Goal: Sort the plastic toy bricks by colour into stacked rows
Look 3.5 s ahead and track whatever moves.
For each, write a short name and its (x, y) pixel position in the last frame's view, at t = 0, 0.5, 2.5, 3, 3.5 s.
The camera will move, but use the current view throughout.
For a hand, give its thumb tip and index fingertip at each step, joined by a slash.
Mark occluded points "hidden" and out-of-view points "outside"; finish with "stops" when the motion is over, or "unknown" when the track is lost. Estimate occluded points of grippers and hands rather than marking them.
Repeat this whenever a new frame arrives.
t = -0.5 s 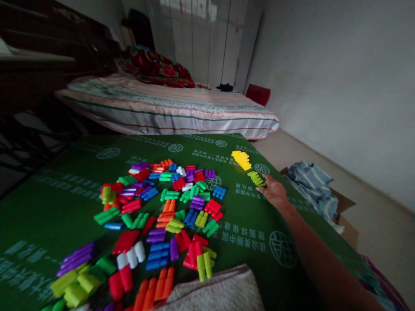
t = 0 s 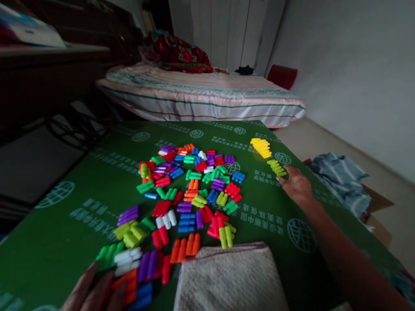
lime green brick: (223, 238) (224, 230) (285, 176) (284, 176) (286, 181)
right hand: (278, 177)/(281, 168) (224, 238)/(218, 225) (285, 181)/(287, 170) (283, 180)/(286, 170) (245, 217)/(242, 210)

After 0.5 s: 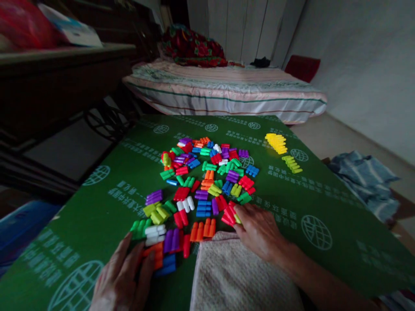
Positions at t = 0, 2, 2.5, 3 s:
lime green brick: (237, 218) (300, 172) (299, 171) (302, 175)
right hand: (237, 224)/(231, 212) (299, 177)/(303, 166) (298, 176)/(302, 165) (257, 207)/(255, 201)

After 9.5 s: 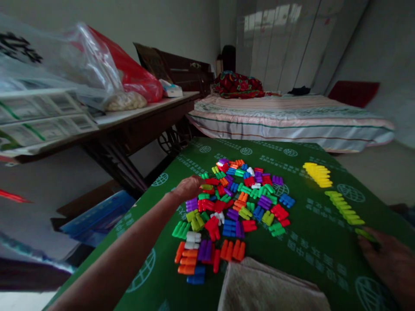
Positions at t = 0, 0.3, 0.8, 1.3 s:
lime green brick: hidden (365, 234) (365, 234) (376, 233)
lime green brick: (207, 187) (207, 183) (215, 185) (254, 218)
left hand: (207, 190)/(205, 186) (208, 187)/(205, 186) (215, 186)/(213, 191) (251, 228)/(247, 222)

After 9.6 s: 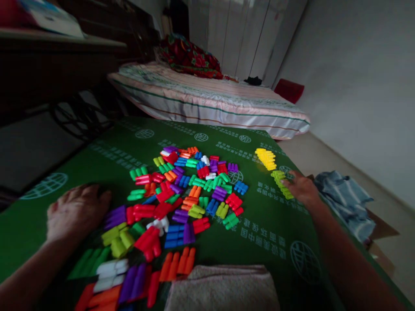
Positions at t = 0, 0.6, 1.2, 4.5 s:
lime green two-peg brick: (196, 212) (196, 212) (239, 217) hidden
left hand: (108, 191)/(99, 189) (109, 198)/(101, 194) (112, 200)/(102, 196) unknown
right hand: (283, 180)/(289, 174) (211, 221)/(204, 212) (239, 215)/(230, 216) (269, 200)/(266, 198)

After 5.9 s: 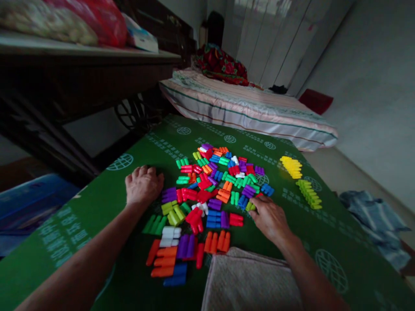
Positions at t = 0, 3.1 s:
lime green two-peg brick: (251, 206) (314, 196)
right hand: (253, 212)/(249, 205) (314, 191)/(312, 191)

